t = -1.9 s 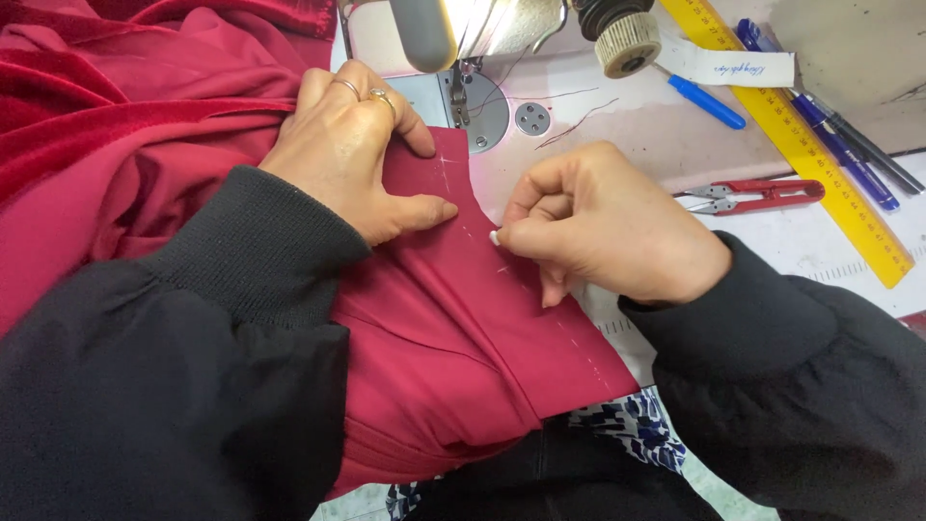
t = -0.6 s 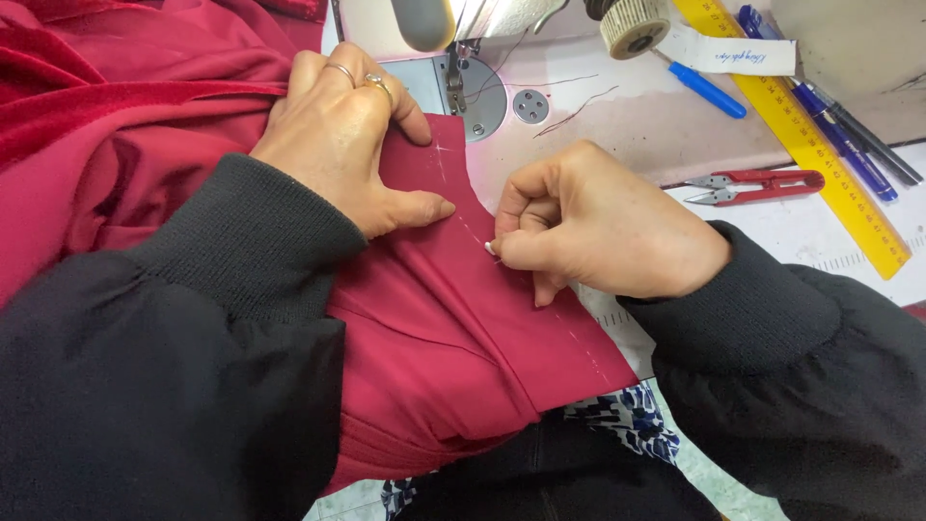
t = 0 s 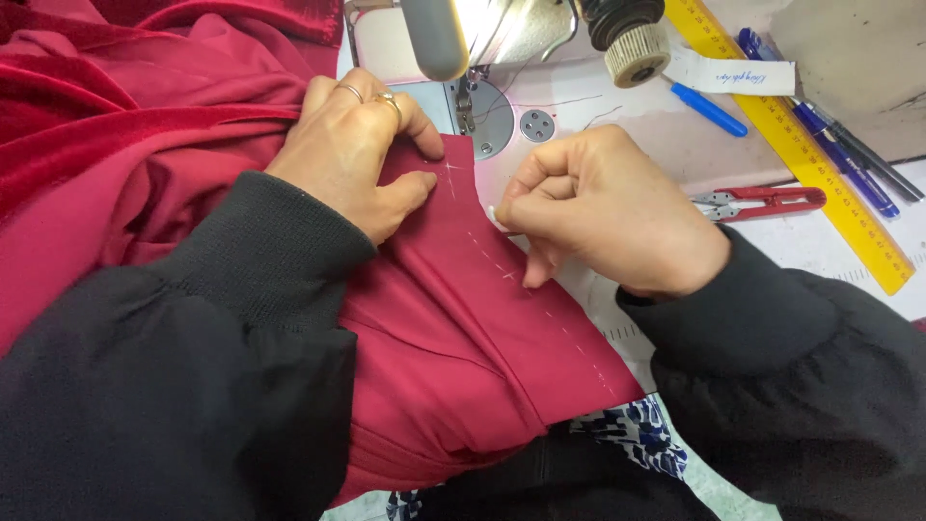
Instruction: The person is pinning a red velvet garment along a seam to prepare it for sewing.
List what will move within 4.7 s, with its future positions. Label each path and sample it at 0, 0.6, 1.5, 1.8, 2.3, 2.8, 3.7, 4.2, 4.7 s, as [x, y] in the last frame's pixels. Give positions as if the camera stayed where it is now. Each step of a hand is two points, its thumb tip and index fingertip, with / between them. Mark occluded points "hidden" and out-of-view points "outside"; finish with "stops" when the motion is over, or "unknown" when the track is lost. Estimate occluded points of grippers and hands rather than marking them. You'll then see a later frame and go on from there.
small white tailor's chalk: [493, 216] [455, 195] [446, 188] [450, 200] [450, 199] [478, 204] [457, 187] [448, 189] [445, 193]
left hand: [425, 176]/[428, 156] [439, 191]/[429, 161] [435, 197]/[440, 159] [434, 199]/[440, 159] [435, 200]/[438, 160] [434, 190]/[439, 158] [434, 179]/[445, 137] [440, 196]/[443, 141] [441, 199]/[443, 143]
right hand: [504, 216]/[509, 230] [466, 201]/[474, 206] [462, 193]/[471, 205] [465, 206]/[482, 215] [466, 206]/[480, 215] [488, 207]/[498, 218] [470, 193]/[479, 206] [462, 195]/[478, 205] [461, 197]/[473, 209]

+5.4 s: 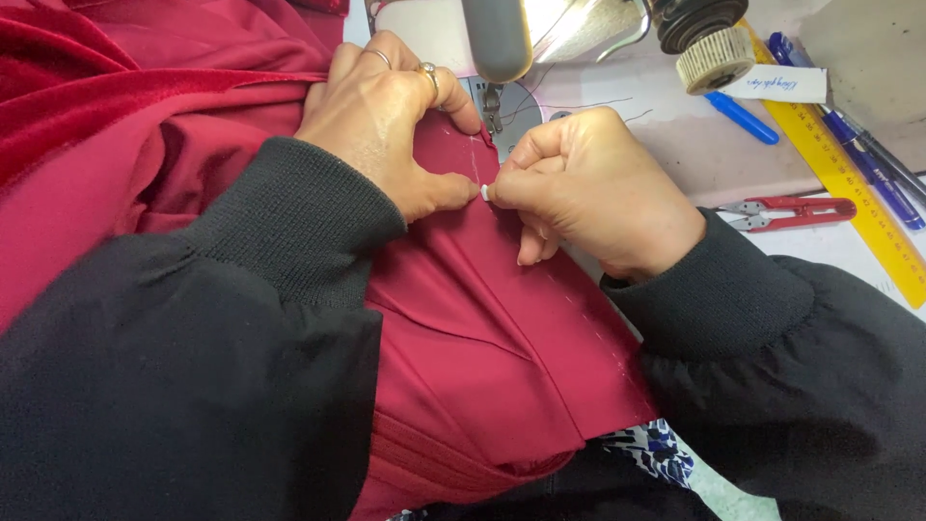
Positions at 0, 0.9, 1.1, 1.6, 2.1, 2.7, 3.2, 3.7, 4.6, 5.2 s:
red velvet garment: [229, 151] [236, 189] [240, 209] [208, 271] [204, 260] [188, 266] [192, 264] [198, 261] [198, 262] [154, 273]
small white tailor's chalk: [485, 191] [537, 209] [552, 206] [520, 204] [490, 199] [456, 201] [452, 206] [478, 201] [508, 215] [473, 202]
left hand: [471, 193]/[471, 130] [456, 182]/[466, 143] [479, 209]/[470, 178] [465, 319]/[466, 249] [426, 246]/[434, 216] [427, 250]/[435, 227] [428, 256]/[438, 225] [429, 256]/[438, 225] [428, 253]/[438, 213] [415, 234]/[395, 201]
right hand: [494, 196]/[508, 206] [546, 212]/[556, 225] [555, 208]/[569, 219] [524, 209]/[538, 214] [499, 202]/[516, 207] [484, 200]/[485, 204] [484, 201]/[478, 209] [507, 199]/[506, 203] [532, 216]/[544, 219] [484, 204]/[478, 204]

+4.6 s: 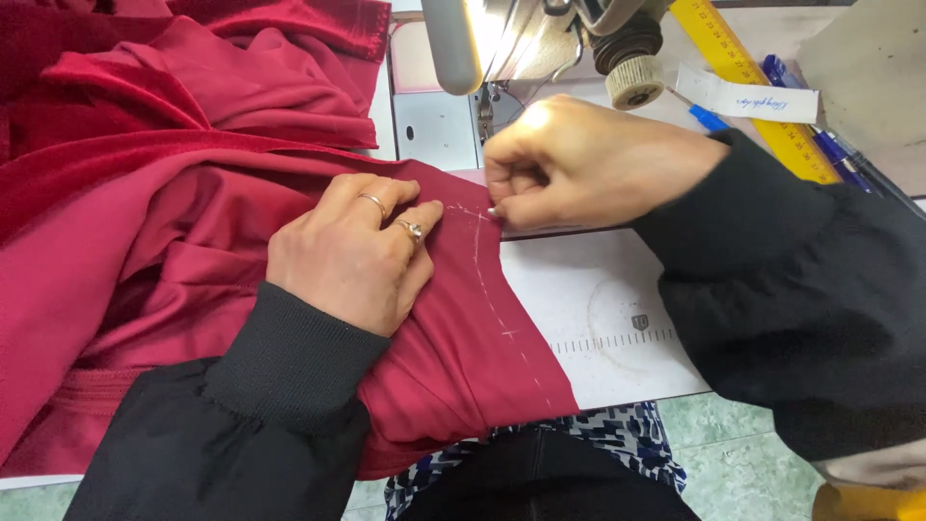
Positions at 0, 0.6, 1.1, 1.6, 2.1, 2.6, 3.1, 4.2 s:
red velvet garment: [234, 232] [201, 237] [194, 246] [200, 250] [289, 265] [158, 291] [288, 254] [239, 174]
small white tailor's chalk: [493, 211] [461, 197] [424, 199] [441, 208] [475, 282] [544, 299] [598, 315] [519, 199]
left hand: [423, 241]/[435, 207] [413, 224]/[399, 194] [407, 221]/[401, 213] [407, 221]/[399, 217] [241, 178]/[249, 144] outside [357, 76]/[354, 98] [429, 179]/[441, 154]
right hand: [515, 213]/[525, 217] [471, 199]/[464, 199] [437, 196]/[421, 194] [463, 206]/[446, 208] [491, 284]/[482, 289] [559, 298]/[551, 303] [613, 313]/[602, 319] [528, 195]/[523, 197]

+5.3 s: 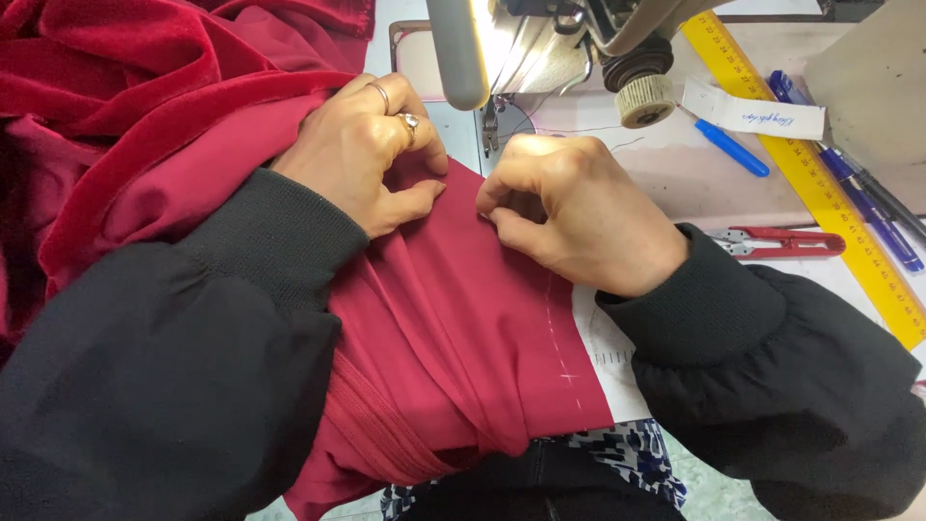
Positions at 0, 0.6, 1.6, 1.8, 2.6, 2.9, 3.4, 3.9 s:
small white tailor's chalk: [485, 216] [478, 204] [458, 190] [448, 191] [452, 186] [435, 181] [454, 192] [420, 171]
left hand: [439, 181]/[441, 170] [438, 180]/[441, 170] [422, 172]/[441, 171] [421, 174]/[437, 168] [371, 135]/[421, 134] [393, 151]/[417, 141] [393, 156]/[416, 138] [388, 148]/[417, 140]
right hand: [500, 209]/[489, 212] [489, 198]/[483, 202] [471, 183]/[462, 190] [461, 186]/[452, 192] [465, 178]/[456, 184] [450, 177]/[442, 182] [466, 186]/[458, 190] [439, 169]/[426, 169]

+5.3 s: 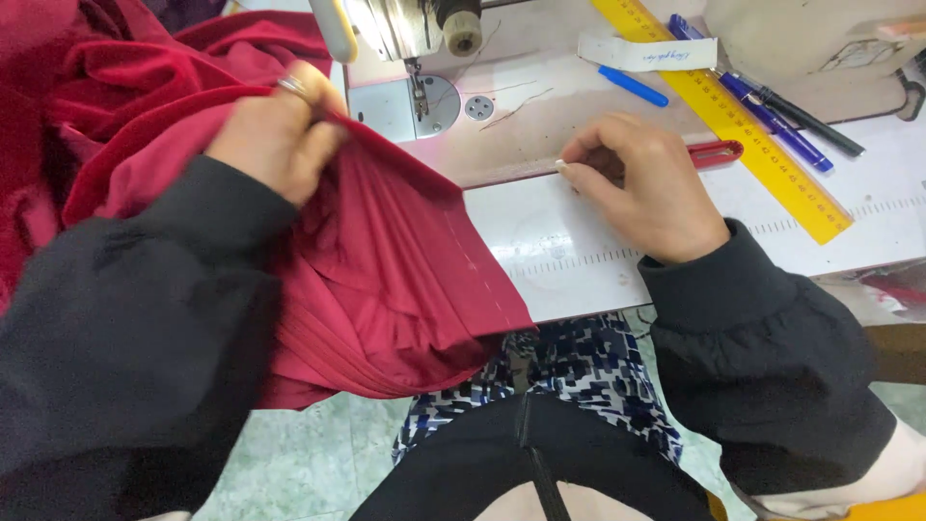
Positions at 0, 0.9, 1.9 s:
red velvet garment: [311, 232] [202, 188] [119, 173]
small white tailor's chalk: [560, 164] [561, 178] [426, 243]
left hand: [330, 127]/[334, 117] outside [65, 80]/[76, 86]
right hand: [565, 171]/[565, 166] [566, 190]/[553, 169] [425, 250]/[426, 255]

